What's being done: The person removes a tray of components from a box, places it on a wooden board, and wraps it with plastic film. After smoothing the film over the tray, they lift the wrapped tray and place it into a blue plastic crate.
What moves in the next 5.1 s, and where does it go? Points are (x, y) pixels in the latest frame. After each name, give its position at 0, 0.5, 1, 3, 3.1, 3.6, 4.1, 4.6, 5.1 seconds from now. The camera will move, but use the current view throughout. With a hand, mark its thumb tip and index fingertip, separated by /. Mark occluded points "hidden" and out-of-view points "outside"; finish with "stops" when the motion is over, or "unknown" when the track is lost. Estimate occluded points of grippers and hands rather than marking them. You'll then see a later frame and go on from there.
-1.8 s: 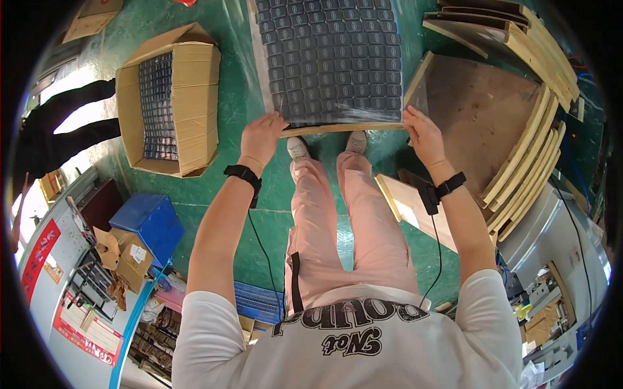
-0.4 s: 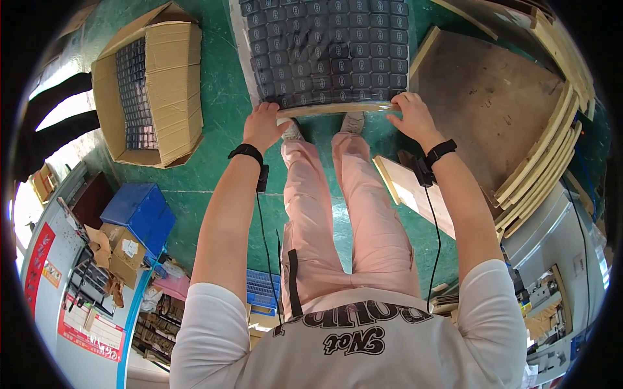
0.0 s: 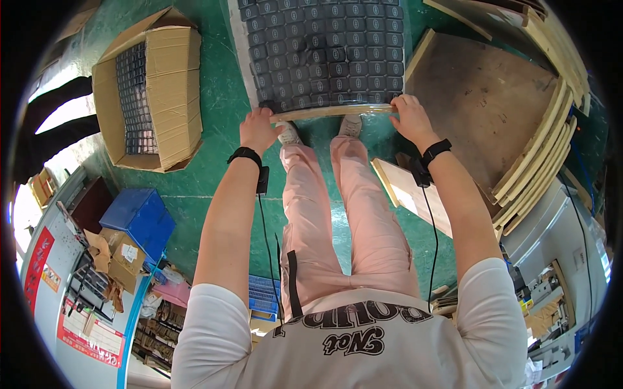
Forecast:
clear plastic film: (322, 53) (319, 45) (317, 36) (306, 27) stops
left hand: (280, 128)/(270, 115) (277, 128)/(268, 114) (280, 130)/(268, 113) (248, 150)/(238, 139) (247, 151)/(237, 141) (252, 151)/(244, 137) (289, 133)/(285, 109) (281, 129)/(272, 108) (199, 189)/(193, 181)
right hand: (395, 115)/(396, 105) (400, 110)/(399, 104) (401, 109)/(401, 105) (405, 122)/(403, 108) (405, 122)/(403, 108) (402, 111)/(401, 101) (337, 122)/(332, 108) (427, 140)/(429, 135) (420, 165)/(423, 167)

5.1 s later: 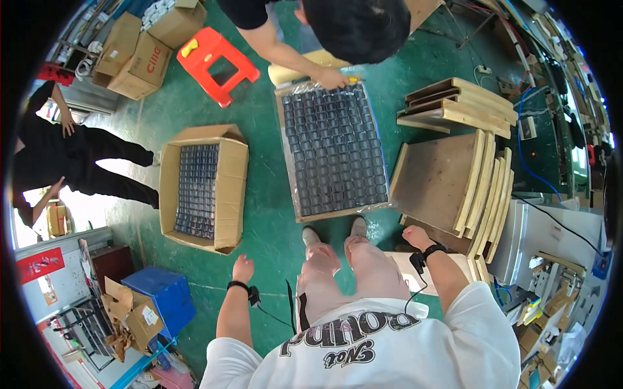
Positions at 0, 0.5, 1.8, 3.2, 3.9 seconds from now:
left hand: (250, 261)/(245, 256) (247, 283)/(242, 280) (257, 267)/(258, 268) (250, 268)/(248, 265) (249, 265)/(248, 262)
right hand: (404, 233)/(407, 235) (426, 252)/(427, 252) (438, 250)/(439, 248) (419, 236)/(421, 238) (418, 240)/(420, 242)

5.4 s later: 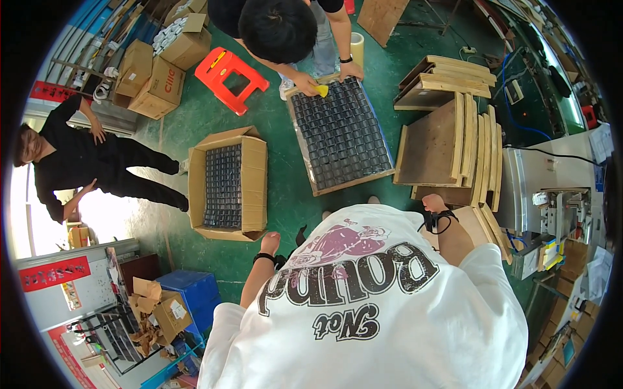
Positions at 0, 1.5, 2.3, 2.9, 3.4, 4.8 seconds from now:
left hand: (277, 235)/(276, 235) (270, 307)/(271, 308) (255, 283)/(254, 283) (261, 307)/(262, 307) (259, 305)/(261, 307) (267, 300)/(268, 300)
right hand: (427, 208)/(426, 206) (403, 213)/(405, 211) (412, 267)/(414, 264) (393, 250)/(394, 251) (396, 255)/(397, 255) (397, 256)/(400, 255)

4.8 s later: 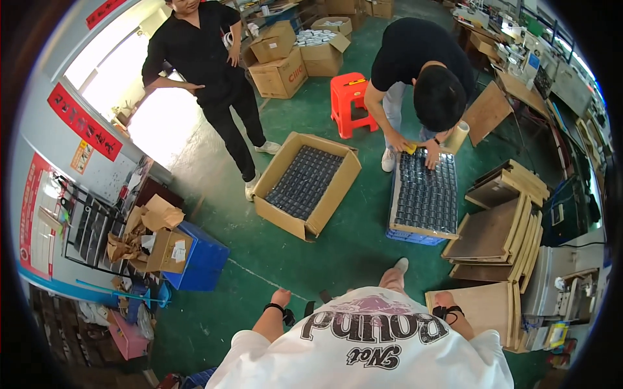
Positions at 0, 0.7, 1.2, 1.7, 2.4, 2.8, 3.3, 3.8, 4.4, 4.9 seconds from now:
right hand: (436, 301)/(438, 301) (435, 298)/(435, 300) (434, 296)/(434, 298) (435, 297)/(435, 298) (444, 302)/(447, 300) (447, 281)/(446, 281) (440, 287)/(442, 288) (438, 295)/(441, 296) stops

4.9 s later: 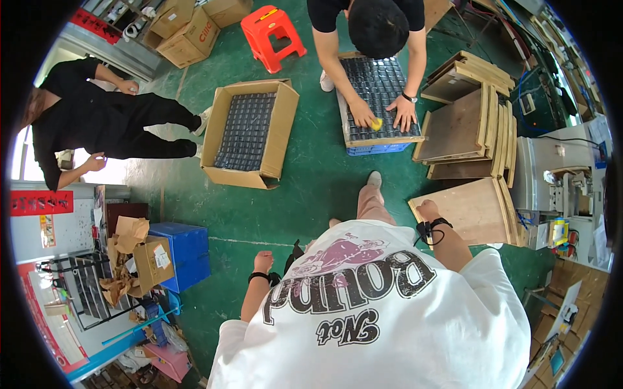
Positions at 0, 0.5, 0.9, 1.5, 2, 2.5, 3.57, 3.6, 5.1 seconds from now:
tray of black components: (379, 99) (379, 99) (379, 99) (379, 99) (379, 99) (379, 99) (381, 104) (381, 104) (377, 78)
clear plastic film: (377, 99) (377, 99) (377, 99) (377, 99) (379, 105) (378, 105) (380, 105) (379, 105) (377, 79)
left hand: (270, 258)/(271, 254) (263, 232)/(265, 231) (233, 124)/(231, 128) (340, 137)/(332, 136) (348, 147)/(342, 148) (345, 145)/(338, 149) (349, 142)/(341, 143) (349, 142)/(341, 143) (348, 121)/(343, 121)
right hand: (419, 209)/(422, 208) (437, 210)/(442, 213) (456, 208)/(461, 215) (421, 141)/(424, 141) (423, 145)/(424, 147) (422, 141)/(423, 141) (415, 135)/(417, 138) (415, 136)/(417, 139) (419, 113)/(418, 115)

